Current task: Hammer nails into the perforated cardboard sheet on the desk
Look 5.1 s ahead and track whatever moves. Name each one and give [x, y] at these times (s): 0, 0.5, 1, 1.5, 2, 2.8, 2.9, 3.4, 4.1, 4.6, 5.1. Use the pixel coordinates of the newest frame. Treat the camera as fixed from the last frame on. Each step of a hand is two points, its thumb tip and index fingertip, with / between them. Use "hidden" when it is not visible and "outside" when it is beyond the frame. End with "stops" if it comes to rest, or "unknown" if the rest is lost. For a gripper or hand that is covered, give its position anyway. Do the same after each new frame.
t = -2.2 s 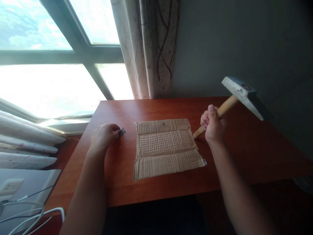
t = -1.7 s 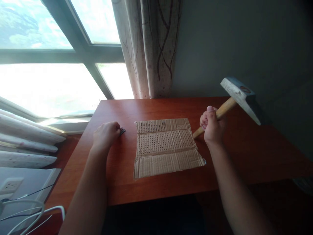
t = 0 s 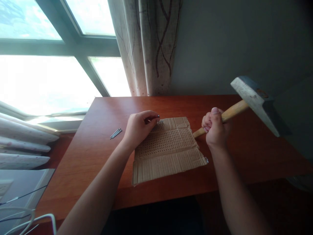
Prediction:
hammer with wooden handle: [231, 112] [231, 113] [228, 112] [198, 109] [182, 107] [177, 113] [177, 112] [178, 112] [176, 115] [177, 115] [175, 118]
right hand: [215, 108]/[215, 126] [216, 108]/[214, 126] [213, 109]/[211, 126] [192, 114]/[198, 124] [182, 113]/[198, 122] [179, 117]/[194, 125] [179, 118]/[194, 126] [178, 117]/[193, 126] [178, 120]/[192, 128] stops

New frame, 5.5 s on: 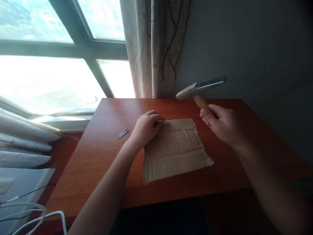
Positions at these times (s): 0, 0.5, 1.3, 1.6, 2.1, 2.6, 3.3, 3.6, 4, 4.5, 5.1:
hammer with wooden handle: [202, 104] [198, 109] [185, 116] [201, 104] [228, 109] [229, 105] stops
steel nail: hidden hidden hidden hidden hidden hidden hidden hidden [126, 116] [165, 122] [165, 123]
left hand: [161, 122]/[164, 122] [161, 128]/[161, 124] [163, 132]/[162, 126] [163, 132]/[162, 126] [163, 132]/[162, 126] [120, 126]/[121, 127] [124, 133]/[123, 135] [125, 133]/[123, 135] [130, 119]/[128, 118] [165, 123]/[164, 122] [164, 122]/[164, 122]
right hand: [202, 110]/[208, 120] [197, 115]/[207, 123] [187, 121]/[198, 128] [197, 111]/[208, 119] [216, 102]/[215, 116] [215, 100]/[216, 115] [214, 101]/[215, 116] [216, 101]/[216, 116] stops

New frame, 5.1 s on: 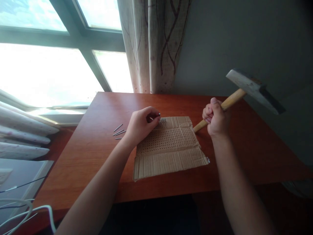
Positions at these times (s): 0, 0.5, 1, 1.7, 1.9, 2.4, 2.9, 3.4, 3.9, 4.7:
hammer with wooden handle: [229, 102] [230, 103] [230, 103] [227, 102] [208, 107] [182, 110] [182, 106] [179, 112] [179, 112] [180, 104]
left hand: [158, 119]/[159, 118] [159, 119]/[159, 118] [159, 119]/[159, 118] [159, 119]/[160, 119] [159, 120]/[160, 119] [158, 120]/[161, 119] [158, 120]/[160, 120] [158, 121]/[161, 121] [157, 120]/[160, 120] [155, 125]/[157, 121]
right hand: [214, 98]/[214, 114] [214, 98]/[214, 115] [215, 98]/[214, 115] [212, 97]/[212, 115] [196, 106]/[202, 118] [182, 116]/[195, 126] [181, 114]/[198, 124] [181, 117]/[194, 125] [180, 118]/[193, 127] [181, 111]/[195, 122]

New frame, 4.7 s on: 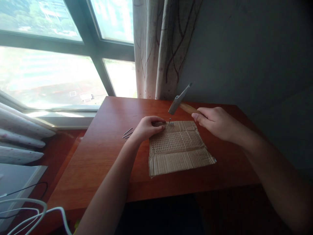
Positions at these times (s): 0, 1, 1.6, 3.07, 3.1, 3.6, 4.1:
hammer with wooden handle: [191, 110] [188, 114] [185, 116] [230, 113] [230, 113] [221, 109] [231, 110]
left hand: [165, 128]/[166, 124] [163, 128]/[167, 123] [163, 128]/[167, 123] [164, 127]/[167, 123] [164, 127]/[167, 123] [140, 116]/[140, 115] [128, 132]/[128, 132]
right hand: [191, 116]/[203, 125] [190, 117]/[202, 125] [187, 120]/[197, 128] [219, 107]/[217, 119] [218, 107]/[217, 119] [211, 105]/[211, 116] [219, 105]/[217, 117]

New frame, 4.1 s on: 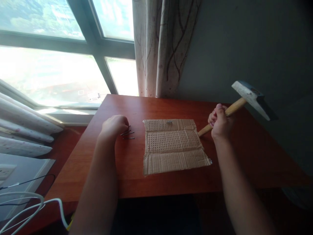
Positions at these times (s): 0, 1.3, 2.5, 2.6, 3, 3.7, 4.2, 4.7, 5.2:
hammer with wooden handle: [232, 109] [234, 111] [233, 111] [233, 111] [233, 111] [197, 115] [188, 110] [184, 113] [183, 113]
steel nail: [127, 129] [166, 120] stops
left hand: [126, 130]/[127, 130] [165, 120]/[164, 119] [165, 120]/[164, 120] [165, 120]/[164, 120] [165, 122]/[165, 121] [165, 122]/[166, 120] [165, 122]/[166, 118] [164, 122]/[165, 114] [164, 123]/[165, 115]
right hand: [219, 104]/[217, 116] [220, 105]/[219, 118] [219, 105]/[219, 119] [219, 105]/[219, 119] [220, 105]/[219, 118] [190, 120]/[199, 124] [185, 117]/[199, 124] [184, 119]/[198, 126] [182, 121]/[195, 127]

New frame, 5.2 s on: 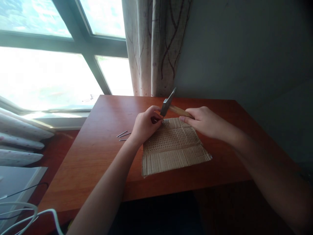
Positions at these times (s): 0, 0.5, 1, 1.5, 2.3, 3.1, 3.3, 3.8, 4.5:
hammer with wooden handle: [179, 112] [180, 113] [183, 106] [182, 106] [180, 111] [176, 117] [183, 109] [225, 103] [224, 107]
left hand: [161, 122]/[162, 114] [160, 122]/[162, 116] [161, 129]/[161, 121] [161, 128]/[160, 121] [160, 128]/[160, 121] [161, 128]/[161, 122] [160, 128]/[160, 122] [161, 128]/[160, 122] [143, 114]/[141, 108]
right hand: [179, 119]/[192, 124] [180, 120]/[192, 125] [181, 113]/[197, 119] [180, 114]/[194, 120] [179, 119]/[191, 124] [177, 122]/[186, 128] [181, 115]/[194, 121] [212, 97]/[211, 112] [214, 101]/[212, 114]

